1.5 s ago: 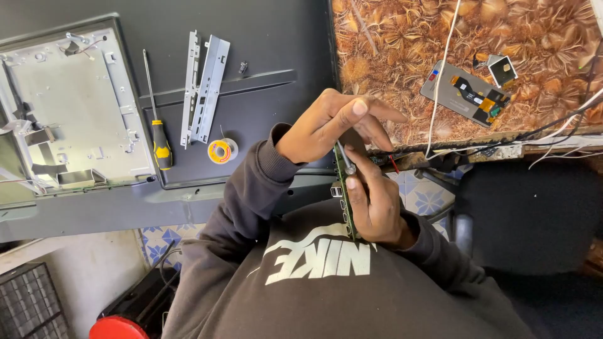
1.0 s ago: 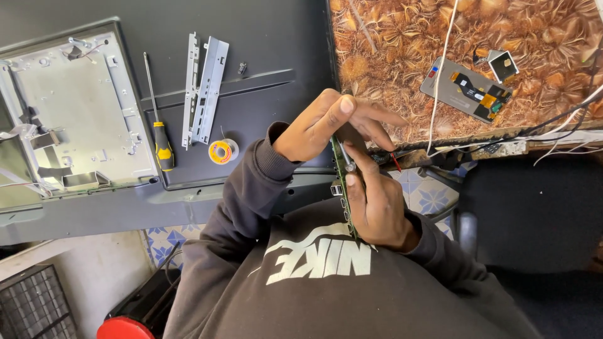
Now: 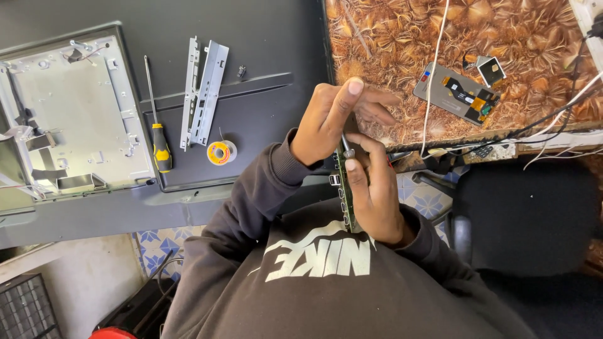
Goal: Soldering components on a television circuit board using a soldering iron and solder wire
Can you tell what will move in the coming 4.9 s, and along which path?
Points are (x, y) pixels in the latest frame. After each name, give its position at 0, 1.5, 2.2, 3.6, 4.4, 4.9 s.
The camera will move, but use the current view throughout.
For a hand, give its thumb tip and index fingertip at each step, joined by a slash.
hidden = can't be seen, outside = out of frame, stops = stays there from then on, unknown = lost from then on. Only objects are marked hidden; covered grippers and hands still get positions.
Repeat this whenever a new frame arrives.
green circuit board with black insulating sheet: (344, 179) (358, 180) (330, 180) (333, 162) (323, 154) (316, 169)
clear-handled tester screwdriver: (348, 152) (362, 154) (339, 159) (360, 141) (339, 142) (327, 127)
left hand: (356, 81)/(401, 96) (395, 103)/(389, 123) (376, 122)/(365, 136) (372, 97)/(365, 128) (281, 54)/(317, 59) (275, 70)/(309, 70)
right hand: (356, 163)/(350, 136) (366, 162)/(357, 134) (331, 169)/(332, 148) (362, 148)/(355, 134) (340, 150)/(338, 137) (298, 133)/(301, 111)

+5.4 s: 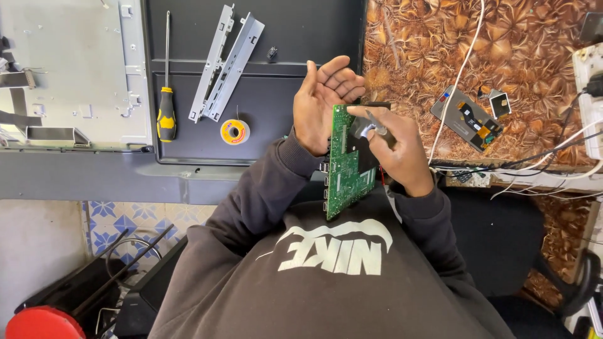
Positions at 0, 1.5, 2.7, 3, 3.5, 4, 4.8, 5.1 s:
green circuit board with black insulating sheet: (353, 160) (395, 135) (431, 144) (434, 147) (424, 145) (402, 138) (370, 138) (361, 142)
clear-handled tester screwdriver: (373, 133) (397, 128) (499, 136) (495, 136) (491, 163) (449, 170) (394, 143) (375, 144)
left hand: (310, 63)/(348, 61) (318, 57)/(338, 79) (420, 201)/(429, 139) (416, 194)/(430, 150) (401, 175)/(411, 144) (383, 155)/(391, 129) (343, 110)/(353, 112) (359, 130)/(345, 119)
right hand: (372, 132)/(349, 110) (384, 125)/(387, 107) (452, 146)/(463, 125) (454, 152)/(464, 135) (459, 160)/(467, 148) (416, 159)/(429, 146) (385, 138)/(389, 133) (365, 141)/(366, 141)

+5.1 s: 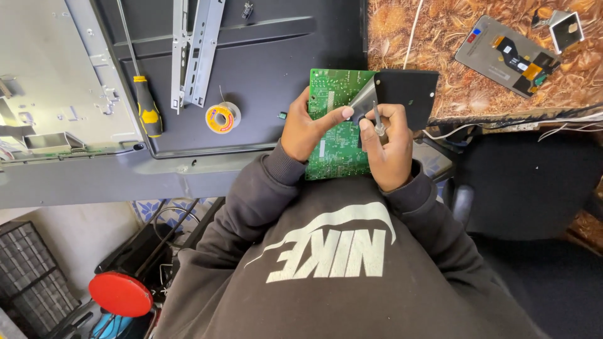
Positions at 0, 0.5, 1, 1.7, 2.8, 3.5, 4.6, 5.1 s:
green circuit board with black insulating sheet: (363, 121) (354, 117) (354, 116) (343, 127) (345, 122) (351, 122) (360, 112) (367, 119)
clear-handled tester screwdriver: (379, 125) (361, 128) (439, 43) (433, 22) stops
solder wire spool with orange label: (222, 118) (222, 118) (222, 118) (222, 118) (222, 118) (224, 118) (351, 144) (353, 145)
left hand: (358, 108)/(341, 93) (358, 106)/(331, 87) (347, 105)/(333, 84) (352, 107)/(327, 91) (351, 100)/(325, 92) (244, 123)/(210, 107) (368, 144)/(358, 129) (365, 145)/(371, 117)
right hand: (368, 119)/(369, 116) (351, 129)/(352, 127) (422, 50)/(425, 44) (316, 84)/(306, 79) (349, 111)/(338, 112) (367, 121)/(359, 126) (369, 125)/(361, 127) outside

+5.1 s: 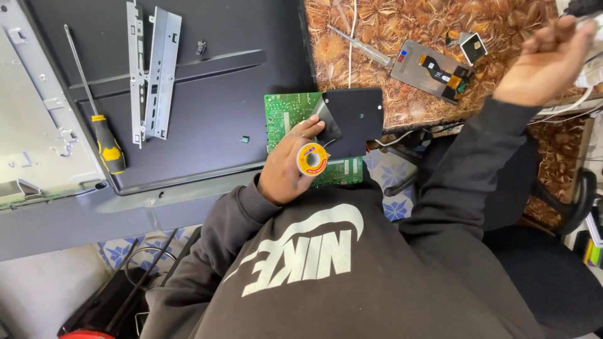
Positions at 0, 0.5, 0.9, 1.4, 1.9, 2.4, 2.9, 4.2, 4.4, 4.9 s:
green circuit board with black insulating sheet: (320, 134) (328, 135) (313, 132) (303, 131) (311, 137) (312, 139) (311, 133) (329, 130) stops
solder wire spool with orange label: (312, 158) (320, 161) (324, 167) (320, 167) (247, 160) (250, 128) (314, 162) (334, 165) (335, 166) (340, 170)
soldering iron with black handle: hidden hidden (359, 62) (332, 78) (356, 91) (357, 90) (360, 92) (388, 74) (395, 70) (365, 70)
left hand: (322, 157)/(324, 131) (325, 159)/(325, 148) (325, 161)/(320, 157) (327, 164)/(322, 150) (274, 144)/(264, 145) (266, 124)/(260, 123) (324, 160)/(315, 151) (328, 159)/(328, 151) (328, 160)/(328, 151) (334, 158)/(334, 151)
right hand: (580, 38)/(580, 20) (589, 36)/(564, 36) (401, 86)/(373, 48) (360, 78)/(338, 66) (381, 91)/(357, 82) (384, 91)/(358, 83) (386, 93)/(365, 80) (406, 68)/(388, 63) (412, 70)/(396, 65) (371, 77)/(368, 58)

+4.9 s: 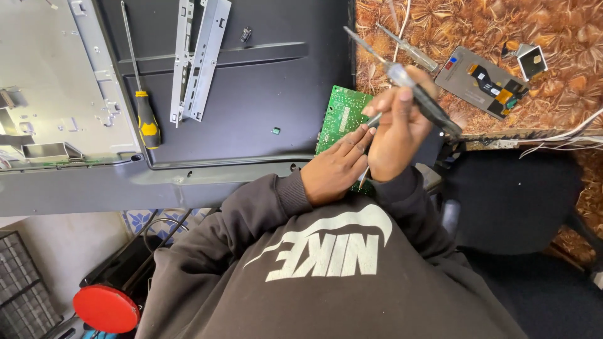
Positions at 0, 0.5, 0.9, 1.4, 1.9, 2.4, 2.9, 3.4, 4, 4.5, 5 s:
green circuit board with black insulating sheet: (358, 134) (365, 136) (368, 143) stops
solder wire spool with orange label: (364, 177) (368, 177) (340, 160) (329, 113) (337, 136) (320, 117) (333, 111) (301, 84) (371, 65) (376, 71) (374, 43)
soldering iron with black handle: (405, 81) (425, 98) (436, 101) (437, 105) (437, 103) (437, 104) (439, 104) (440, 107) (444, 120) (446, 117) (446, 115)
left hand: (360, 164)/(360, 157) (366, 165)/(363, 161) (351, 159)/(349, 149) (345, 122)/(336, 116) (354, 137)/(347, 133) (329, 126)/(329, 119) (347, 121)/(339, 112) (318, 85)/(320, 79) (371, 78)/(386, 52) (342, 59)/(356, 54) (362, 55)/(373, 30)
right hand: (411, 89)/(410, 68) (435, 110)/(423, 92) (447, 108)/(448, 89) (447, 113)/(448, 96) (452, 110)/(434, 96) (449, 111)/(437, 96) (452, 113)/(442, 99) (453, 114)/(447, 95) (469, 127)/(447, 111) (470, 123)/(447, 109) (469, 121)/(448, 107)

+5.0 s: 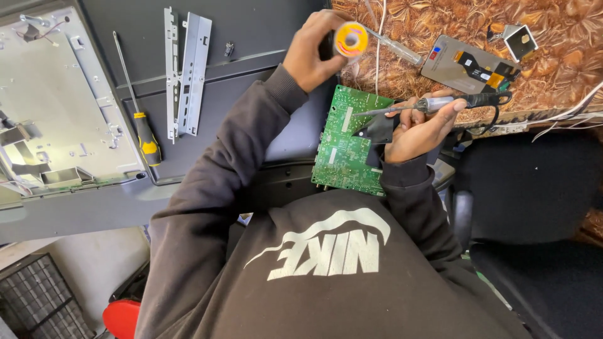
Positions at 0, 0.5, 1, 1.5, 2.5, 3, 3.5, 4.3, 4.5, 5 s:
green circuit board with black insulating sheet: (363, 142) (373, 141) (374, 139) (373, 146) (255, 166) (252, 143) (248, 129) (252, 119) (251, 120) (253, 124)
solder wire spool with orange label: (351, 40) (351, 161) (369, 156) (362, 177) (247, 208) (244, 186) (258, 164) (230, 124) (217, 115) (280, 148)
soldering iron with black handle: (435, 104) (437, 101) (437, 102) (443, 58) (346, 113) (331, 106) (313, 107) (310, 108) (308, 110) (327, 106)
left hand: (342, 53)/(349, 27) (368, 150)/(357, 146) (366, 142)/(368, 142) (368, 157)/(367, 159) (273, 204)/(282, 169) (259, 164)/(265, 159) (268, 149)/(273, 144) (262, 112)/(253, 107) (253, 99)/(244, 98) (291, 136)/(289, 121)
right hand: (458, 107)/(438, 95) (457, 108)/(441, 94) (457, 107)/(440, 89) (416, 89)/(424, 76) (319, 136)/(343, 114) (306, 119)/(322, 110) (279, 135)/(295, 120) (280, 134)/(287, 124) (278, 136)/(284, 125) (301, 123)/(303, 117)

